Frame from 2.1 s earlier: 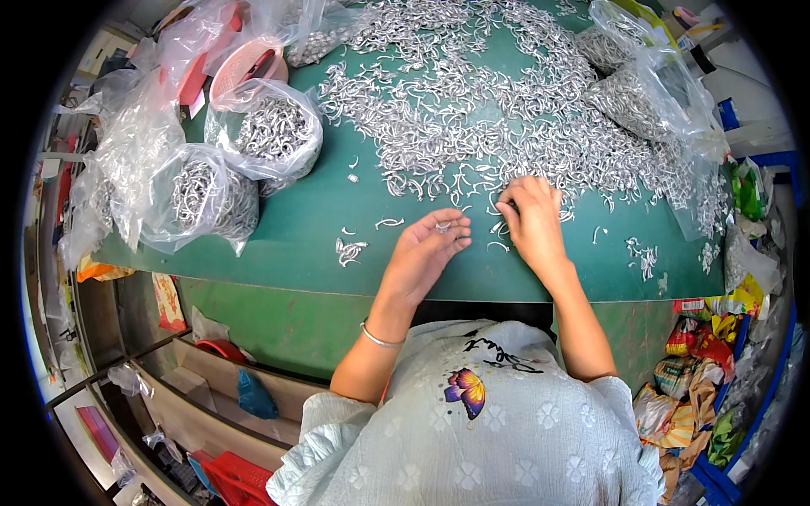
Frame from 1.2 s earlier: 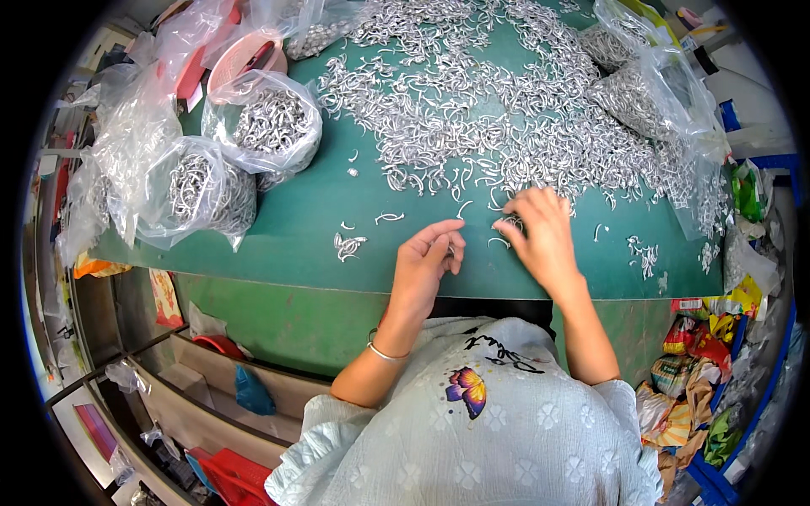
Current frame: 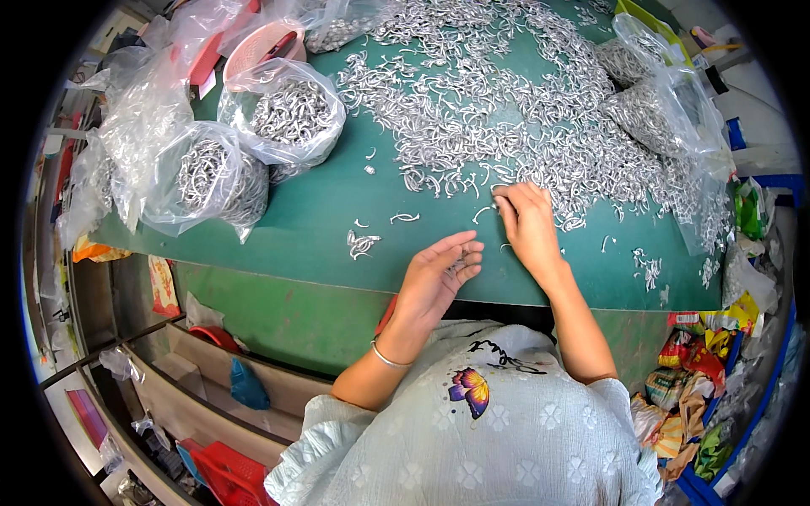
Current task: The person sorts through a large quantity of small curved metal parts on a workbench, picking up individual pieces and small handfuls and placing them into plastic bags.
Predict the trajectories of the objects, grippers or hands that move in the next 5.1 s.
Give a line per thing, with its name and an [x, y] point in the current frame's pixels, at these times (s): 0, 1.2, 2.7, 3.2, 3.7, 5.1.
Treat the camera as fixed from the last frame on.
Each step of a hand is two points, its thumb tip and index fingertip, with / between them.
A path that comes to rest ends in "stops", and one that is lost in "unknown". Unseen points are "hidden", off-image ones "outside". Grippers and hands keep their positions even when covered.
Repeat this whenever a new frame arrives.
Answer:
left hand: [458, 246]/[471, 233] [452, 249]/[473, 240] [454, 261]/[460, 235] [444, 261]/[454, 239] [452, 266]/[459, 242] [475, 206]/[477, 186]
right hand: [496, 201]/[497, 198] [483, 208]/[488, 196] [455, 191]/[464, 182] [502, 239]/[509, 225] [551, 223]/[555, 217] [569, 214]/[572, 205]

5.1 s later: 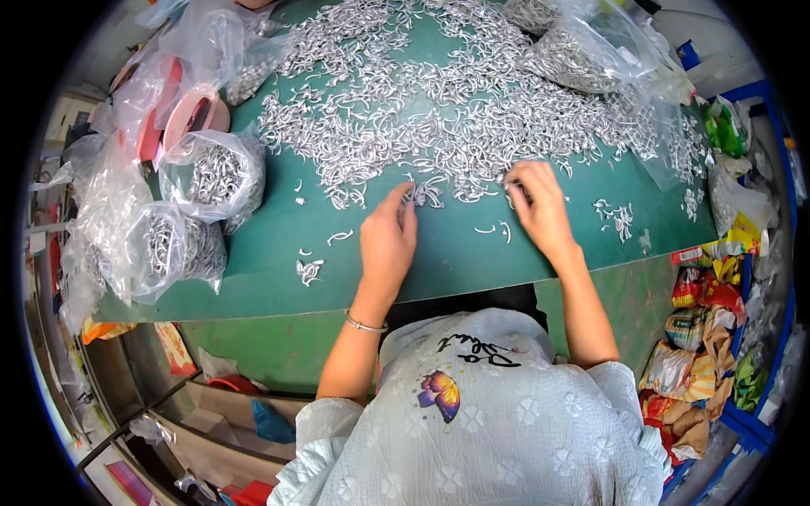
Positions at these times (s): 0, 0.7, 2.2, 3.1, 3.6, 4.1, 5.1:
handful of small curved metal parts: hidden hidden [440, 248] [443, 253] [444, 252] [444, 254] [439, 273]
left hand: [410, 206]/[407, 185] [391, 212]/[392, 198] [416, 239]/[441, 206] [405, 229]/[453, 209] [403, 229]/[450, 207] [405, 232]/[449, 212] [443, 245]/[462, 240]
right hand: [511, 186]/[510, 175] [526, 171]/[531, 161] [461, 253]/[463, 242] [463, 255]/[471, 242] [468, 251]/[474, 241] [484, 244]/[481, 233] [498, 209]/[502, 198]

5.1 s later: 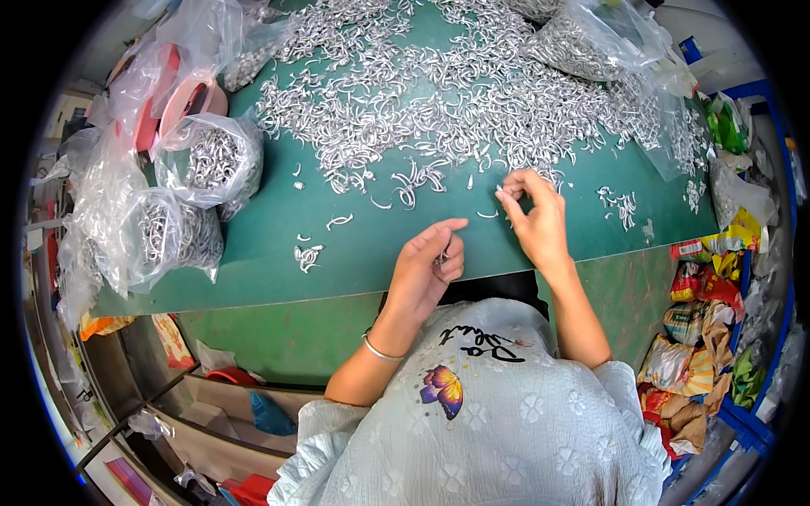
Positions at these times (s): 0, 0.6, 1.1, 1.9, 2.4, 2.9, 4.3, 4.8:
handful of small curved metal parts: [442, 259] [449, 250] [454, 245] [455, 250] [451, 252] [454, 255] [466, 258] [461, 253]
left hand: [446, 230]/[465, 225] [446, 228]/[464, 215] [449, 221]/[467, 210] [453, 224]/[471, 213] [451, 231]/[463, 213] [454, 236]/[466, 219] [465, 237]/[480, 229] [454, 233]/[475, 217]
right hand: [501, 194]/[506, 184] [484, 191]/[487, 186] [487, 188]/[492, 183] [485, 179]/[489, 175] [585, 188]/[588, 186] [485, 170]/[505, 138] [505, 216]/[509, 206] [486, 251]/[483, 237]

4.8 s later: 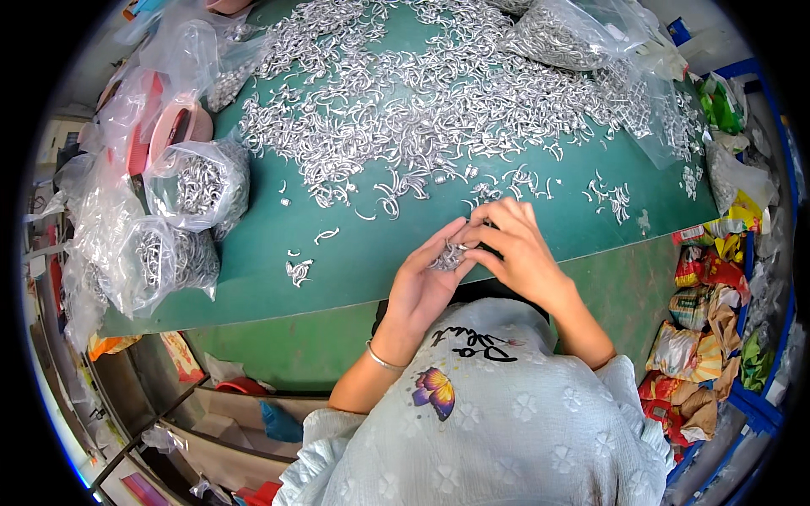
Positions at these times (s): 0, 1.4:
left hand: [441, 238]/[462, 220] [329, 254]/[302, 237]
right hand: [474, 254]/[470, 241] [523, 212]/[522, 204]

